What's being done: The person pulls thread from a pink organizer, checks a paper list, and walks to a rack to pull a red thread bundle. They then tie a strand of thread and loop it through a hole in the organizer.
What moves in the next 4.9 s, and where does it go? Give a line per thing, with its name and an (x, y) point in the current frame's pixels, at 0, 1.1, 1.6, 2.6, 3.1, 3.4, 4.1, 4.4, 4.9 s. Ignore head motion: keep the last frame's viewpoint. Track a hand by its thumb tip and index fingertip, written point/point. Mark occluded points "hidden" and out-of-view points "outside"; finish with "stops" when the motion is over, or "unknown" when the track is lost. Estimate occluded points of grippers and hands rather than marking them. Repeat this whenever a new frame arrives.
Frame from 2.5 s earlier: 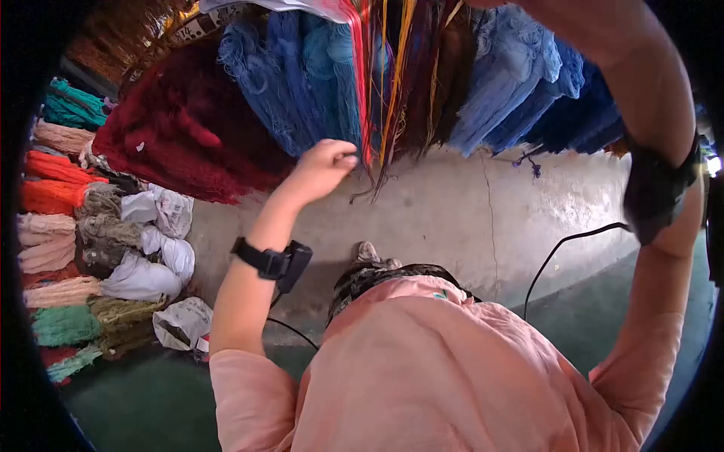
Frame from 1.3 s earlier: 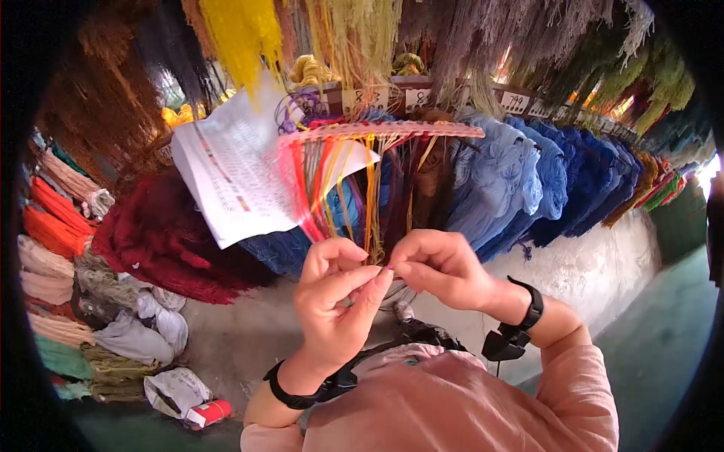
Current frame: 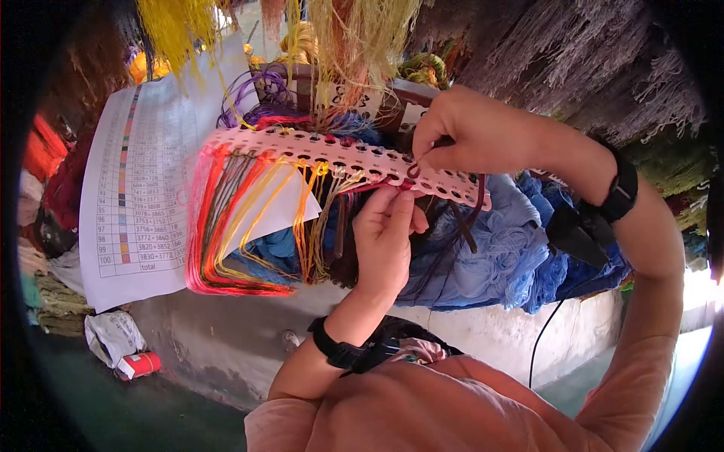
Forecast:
pink thread organizer: (348, 156) (348, 156) (348, 156) (366, 168) (347, 153) (333, 116) (289, 262) (248, 257) (225, 203)
dark red thread strand: (412, 175) (415, 186) (414, 199) (385, 245) (320, 281) (390, 262) (422, 400) (424, 395) (430, 365)
left hand: (408, 195)/(417, 187) (394, 208)/(398, 201) (385, 258)/(396, 220) (368, 291)/(368, 289) (254, 358)/(258, 363) (260, 341)/(263, 333) (398, 381)/(408, 338) (416, 397)/(439, 374) (403, 394)/(433, 343)
right hand: (435, 164)/(427, 159) (434, 180)/(430, 174) (478, 200)/(465, 185) (437, 203)/(416, 158) (437, 206)/(408, 135) (480, 213)/(475, 119) (477, 366)/(478, 272) (458, 372)/(436, 282) (444, 336)/(400, 238)

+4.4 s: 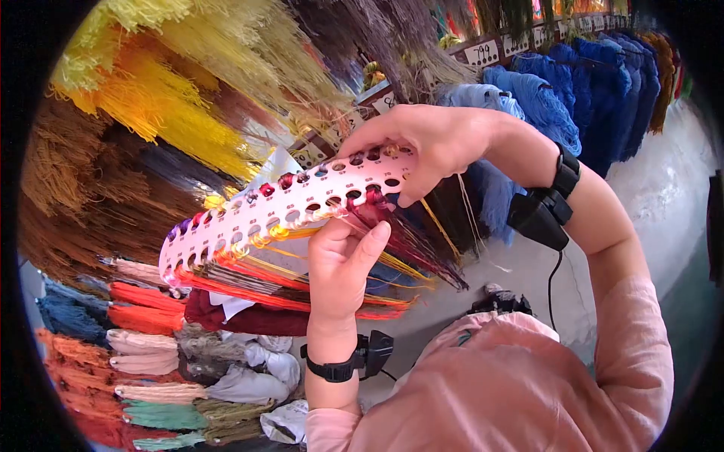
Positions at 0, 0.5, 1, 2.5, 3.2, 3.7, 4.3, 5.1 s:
pink thread organizer: (287, 206) (277, 197) (277, 197) (410, 324) (303, 349) (240, 357) (279, 369) (278, 362)
printed paper list: (235, 303) (235, 303) (235, 303) (245, 250) (227, 380) (311, 434) (347, 448) (327, 448)
dark red thread strand: (409, 235) (402, 214) (403, 209) hidden hidden hidden hidden hidden
left hand: (383, 228)/(385, 207) (372, 227)/(378, 195) (378, 213)/(387, 192) (209, 256)/(235, 257) (271, 406)/(263, 387) (366, 449)/(352, 434) (334, 434)/(326, 417) (321, 435)/(316, 422)
right hand: (408, 204)/(351, 166) (396, 192)/(338, 164) (396, 187)/(342, 158) (483, 298)/(440, 279) (397, 332)/(397, 331) (366, 364)/(369, 363) (416, 374)/(412, 370) (397, 381)/(398, 378)

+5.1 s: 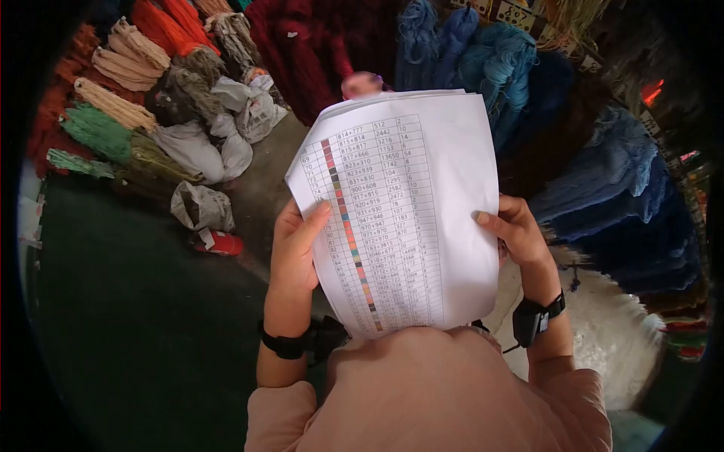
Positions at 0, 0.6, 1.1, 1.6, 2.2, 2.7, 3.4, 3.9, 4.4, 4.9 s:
pink thread organizer: (363, 85) (359, 84) (363, 83) (362, 84) (386, 81) (487, 338) (469, 324) (460, 301) (585, 281) (664, 258)
printed paper list: (398, 209) (396, 208) (398, 207) (399, 208) (414, 205) (433, 248) (391, 204) (443, 189) (533, 144) (663, 171)
left hand: (323, 206)/(329, 186) (325, 204)/(332, 182) (328, 199)/(336, 179) (329, 199)/(334, 179) (351, 181)/(356, 164) (411, 201)/(415, 179) (350, 174)/(352, 167) (433, 160)/(440, 157) (562, 118)/(565, 117) (687, 158)/(688, 157)
right hand: (478, 214)/(470, 214) (481, 209)/(471, 207) (484, 209)/(475, 209) (482, 210)/(474, 210) (498, 212)/(489, 213) (504, 299)/(490, 302) (433, 364)/(446, 353) (410, 311)/(432, 322) (556, 295)/(572, 308) (660, 264)/(662, 274)

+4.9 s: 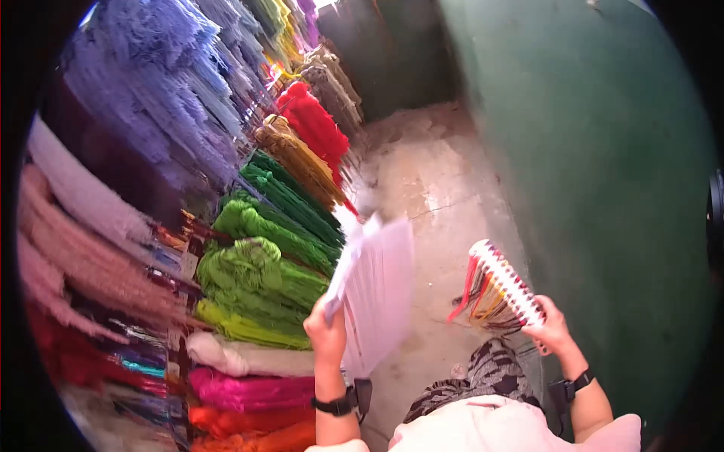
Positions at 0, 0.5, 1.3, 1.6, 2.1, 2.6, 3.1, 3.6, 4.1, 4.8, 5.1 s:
pink thread organizer: (510, 288) (436, 128) (306, 49) (301, 93) stops
printed paper list: (373, 294) (322, 164) (266, 157) (260, 162) (274, 137) (284, 133) stops
red thread bundle: (313, 127) (313, 127) (313, 127) (313, 127) (313, 127) (309, 124) (306, 123) (304, 118) stops
left hand: (338, 302)/(332, 293) (300, 144)/(296, 144) (236, 152)/(236, 161) (234, 161)/(235, 165) (258, 128)/(255, 138) (277, 118)/(271, 127) (314, 132)/(312, 134) (314, 129)/(311, 132) (313, 124)/(313, 126) stops
right hand: (525, 330)/(536, 301) (448, 129)/(453, 117) (328, 39)/(317, 37) (312, 72)/(303, 76) (304, 66)/(304, 67) (306, 129)/(303, 128) (303, 129)/(300, 130) (299, 124)/(296, 129) stops

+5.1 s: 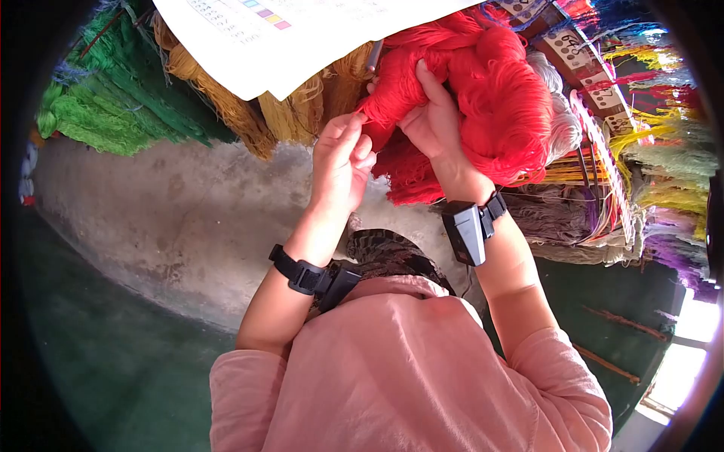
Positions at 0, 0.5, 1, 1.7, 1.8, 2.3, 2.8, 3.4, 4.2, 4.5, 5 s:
red thread bundle: (455, 99) (454, 103) (459, 104) (459, 99) (459, 98) (451, 112) (434, 124) (413, 150) (507, 153) stops
bright red thread strand: hidden (367, 134) (360, 136) (362, 121) (360, 114) (342, 144) (253, 208) (146, 349) (558, 410) (588, 368) (615, 389)
left hand: (352, 122)/(358, 114) (340, 146)/(347, 141) (375, 153)/(372, 145) (359, 127)/(364, 122) (350, 123)/(356, 121) (312, 170)/(325, 177) (195, 268)/(199, 272) (141, 326)/(143, 326) (510, 394)/(510, 382) (461, 318)/(461, 314) (525, 278)/(528, 264)
right hand: (426, 64)/(392, 61) (428, 64)/(398, 61) (428, 67)/(395, 65) (426, 67)/(397, 64) (427, 67)/(399, 62) (427, 67)/(407, 62) (408, 62)/(416, 59) (367, 129)/(402, 96) (645, 410)/(633, 416) (666, 386)/(659, 389) (645, 379)/(638, 374)

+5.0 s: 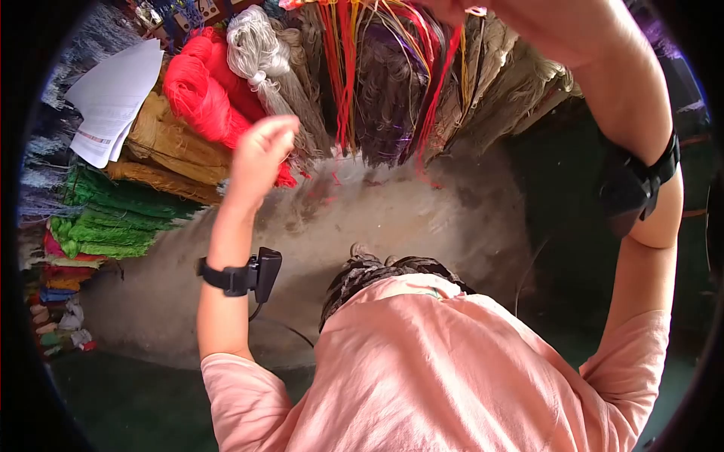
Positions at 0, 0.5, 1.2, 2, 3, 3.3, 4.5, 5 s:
pink thread organizer: (339, 2) (339, 2) (339, 2) (339, 2) (339, 2) (339, 2) (339, 2) (391, 16)
bright red thread strand: (439, 96) (331, 86) (465, 15) outside outside outside outside (398, 60)
left hand: (292, 134)/(297, 122) (326, 95)/(323, 88) (454, 13)/(449, 9) (429, 5)/outside (426, 3)/(432, 1) (425, 4)/(429, 4) outside (349, 97)/(370, 88)
right hand: outside (343, 86)/(344, 90) (479, 29)/(473, 7) outside outside outside outside outside

